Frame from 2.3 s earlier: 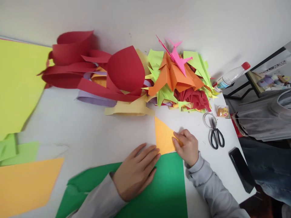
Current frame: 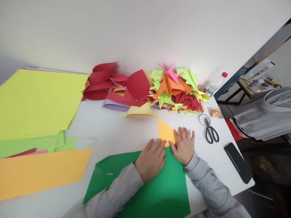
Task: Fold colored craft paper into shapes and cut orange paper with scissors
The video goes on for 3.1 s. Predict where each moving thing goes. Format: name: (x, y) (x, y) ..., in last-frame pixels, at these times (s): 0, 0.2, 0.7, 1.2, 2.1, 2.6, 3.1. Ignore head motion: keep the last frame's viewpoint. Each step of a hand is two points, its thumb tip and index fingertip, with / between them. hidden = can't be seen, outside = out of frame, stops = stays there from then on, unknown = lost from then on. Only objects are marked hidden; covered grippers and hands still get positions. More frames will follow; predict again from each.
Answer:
left hand: (166, 155)/(167, 147) (166, 156)/(166, 149) (165, 155)/(166, 148) (165, 156)/(167, 147) (156, 149)/(164, 145) (161, 149)/(165, 146) (162, 149)/(166, 146)
right hand: (170, 142)/(174, 130) (176, 140)/(179, 128) (188, 136)/(189, 126) (174, 149)/(172, 145) (168, 147)/(168, 145) (167, 145)/(169, 144) (166, 146)/(165, 146)

